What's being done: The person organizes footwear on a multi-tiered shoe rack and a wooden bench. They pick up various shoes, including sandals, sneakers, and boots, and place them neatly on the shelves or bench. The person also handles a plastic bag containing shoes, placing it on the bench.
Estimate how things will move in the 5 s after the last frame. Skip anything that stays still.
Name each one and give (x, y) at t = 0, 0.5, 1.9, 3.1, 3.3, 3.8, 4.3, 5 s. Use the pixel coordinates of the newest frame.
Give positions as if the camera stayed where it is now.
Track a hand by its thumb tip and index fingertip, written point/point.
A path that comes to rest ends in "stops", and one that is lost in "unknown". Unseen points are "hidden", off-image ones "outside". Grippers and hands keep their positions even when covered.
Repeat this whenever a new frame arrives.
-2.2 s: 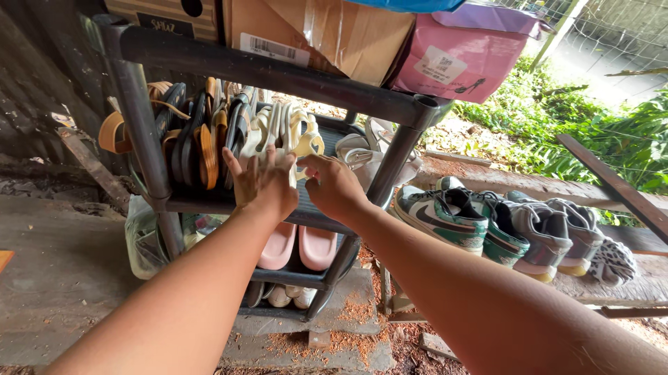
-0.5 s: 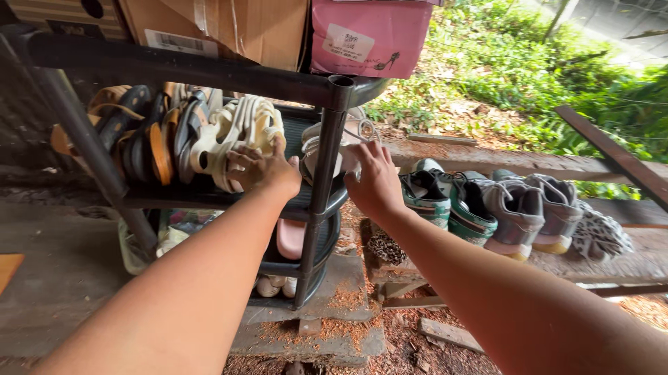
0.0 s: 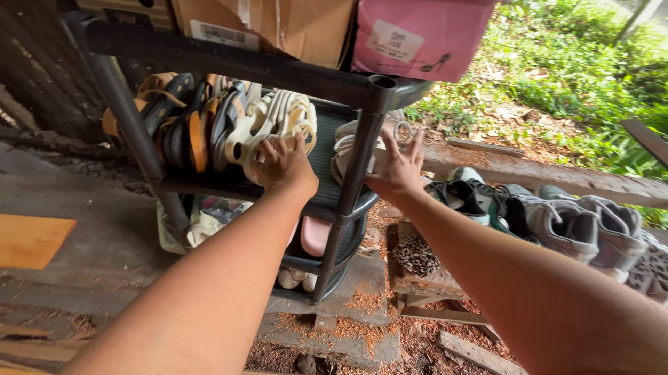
grey strappy sandal: (344, 151) (335, 153) (320, 149) (320, 150) (322, 149) (321, 145) (316, 148) (309, 151)
grey strappy sandal: (388, 135) (364, 127) (358, 131) (358, 142) (360, 143) (356, 142) (362, 147) (362, 147)
left hand: (305, 183)/(296, 132) (288, 170)/(283, 123) (319, 178)/(301, 148) (319, 176)/(301, 148) (321, 175)/(301, 148) (312, 158)/(283, 121) (325, 134)/(318, 116) (396, 140)/(350, 119)
right hand: (348, 176)/(382, 126) (338, 177)/(348, 140) (360, 170)/(361, 155) (345, 157)/(363, 135) (349, 165)/(366, 155) (355, 163)/(367, 137) (384, 161)/(412, 138) (452, 179)/(473, 155)

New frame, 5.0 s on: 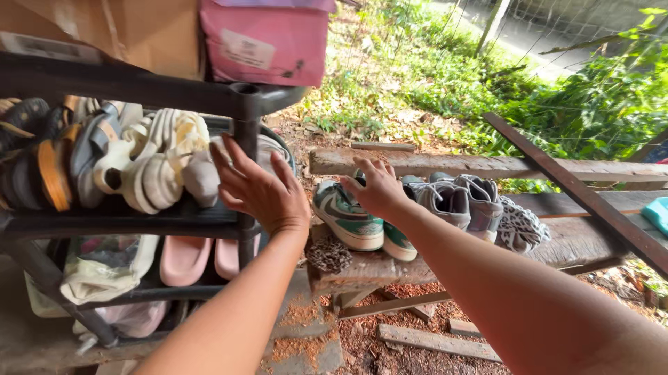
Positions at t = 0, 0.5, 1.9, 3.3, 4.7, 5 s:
green and white sneaker: (347, 216) (347, 216) (348, 209) (351, 214) (357, 225) (353, 219)
green and white sneaker: (397, 234) (397, 234) (391, 208) (395, 211) (398, 212) (392, 212)
left hand: (273, 152)/(222, 137) (315, 177)/(276, 161) (366, 214)/(366, 215) (362, 264)/(363, 242) (342, 260)/(339, 238) (367, 248)/(359, 229)
right hand: (342, 181)/(359, 158) (368, 200)/(375, 179) (379, 222)/(388, 188) (391, 251)/(386, 210) (384, 251)/(386, 214) (384, 237)/(389, 208)

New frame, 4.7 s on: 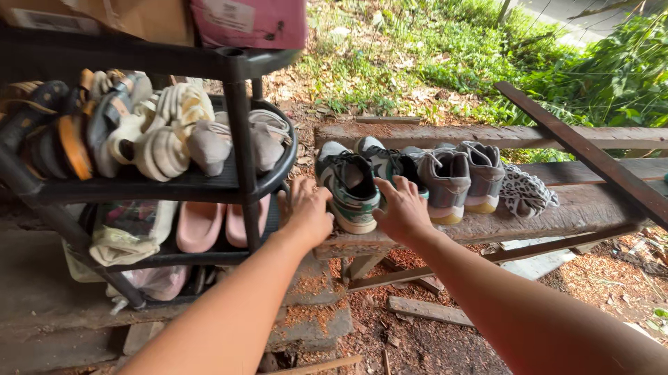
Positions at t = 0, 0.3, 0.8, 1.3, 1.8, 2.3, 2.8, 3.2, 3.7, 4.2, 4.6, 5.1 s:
left hand: (332, 222)/(330, 201) (358, 211)/(351, 193) (364, 207)/(355, 201) (328, 191)/(326, 177) (244, 197)/(247, 187) (245, 211)/(248, 200) (270, 220)/(273, 209) (241, 227)/(244, 219) (150, 252)/(148, 233) (116, 221)/(111, 196) (116, 218)/(105, 192) (130, 229)/(117, 196)
right hand: (375, 214)/(378, 178) (376, 200)/(381, 172) (386, 200)/(388, 179) (357, 196)/(360, 167) (280, 201)/(284, 166) (286, 214)/(292, 175) (325, 221)/(329, 184) (306, 237)/(308, 200) (205, 251)/(206, 208) (179, 222)/(178, 183) (186, 219)/(189, 178) (197, 231)/(199, 189)

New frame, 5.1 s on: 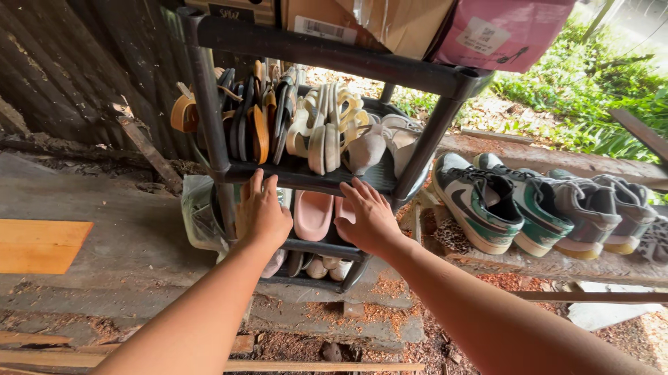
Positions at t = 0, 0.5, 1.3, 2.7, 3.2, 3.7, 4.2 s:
plastic bag of shoes: (280, 200) (280, 200) (267, 213) (281, 225) (335, 230) (421, 235) (502, 192)
left hand: (280, 209)/(272, 178) (298, 220)/(293, 193) (266, 227)/(248, 223) (251, 209)/(265, 232) (327, 215)/(330, 222) (441, 219)/(433, 230) (541, 189)/(514, 200)
right hand: (340, 221)/(344, 181) (362, 230)/(370, 190) (323, 248)/(333, 215) (310, 233)/(307, 230) (391, 238)/(376, 221) (494, 213)/(479, 212) (596, 196)/(569, 196)

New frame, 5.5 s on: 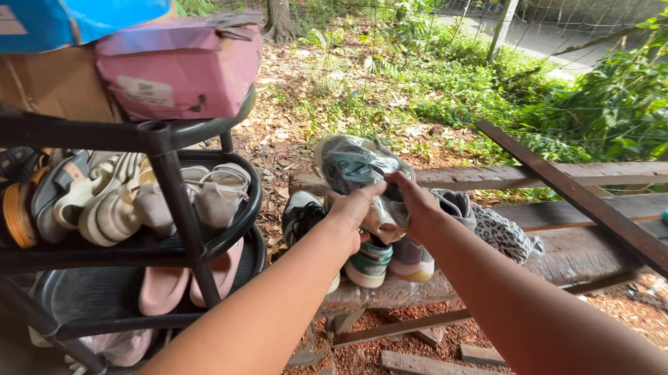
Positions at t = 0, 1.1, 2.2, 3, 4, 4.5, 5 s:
plastic bag of shoes: (365, 179) (426, 189) (413, 190) (413, 191) (418, 184) stops
left hand: (385, 182)/(348, 188) (422, 185)/(389, 179) (409, 197)/(380, 184) (408, 198)/(376, 187) (389, 183)/(374, 183) (342, 206)/(342, 208) (319, 211)/(312, 220)
right hand: (387, 177)/(386, 187) (439, 182)/(443, 177) (426, 183)/(436, 167) (425, 186)/(438, 169) (413, 176)/(424, 162) (385, 194)/(396, 172) (364, 214)/(377, 183)

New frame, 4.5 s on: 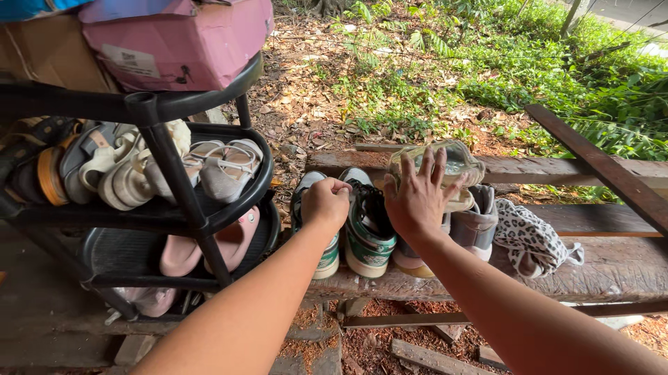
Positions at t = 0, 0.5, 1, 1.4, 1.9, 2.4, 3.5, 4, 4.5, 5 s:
green and white sneaker: (365, 224) (365, 224) (352, 216) (357, 217) (352, 216) (359, 222) stops
small dark leopard-print cloth: hidden hidden hidden hidden hidden (282, 244) (383, 229) (510, 221) (564, 231) (564, 237)
left hand: (345, 189)/(346, 191) (320, 193)/(313, 202) (338, 242)/(325, 237) (324, 266)/(322, 256) (297, 238)/(286, 226) (283, 251)/(274, 242) (367, 226)/(358, 220) (482, 225)/(498, 220) (524, 246)/(533, 219) (516, 248)/(522, 224)
right hand: (390, 179)/(406, 155) (367, 199)/(383, 166) (352, 239)/(350, 204) (363, 262)/(349, 223) (346, 254)/(343, 217) (327, 260)/(322, 222) (393, 230)/(396, 215) (521, 230)/(530, 224) (581, 240)/(591, 234) (557, 265)/(566, 256)

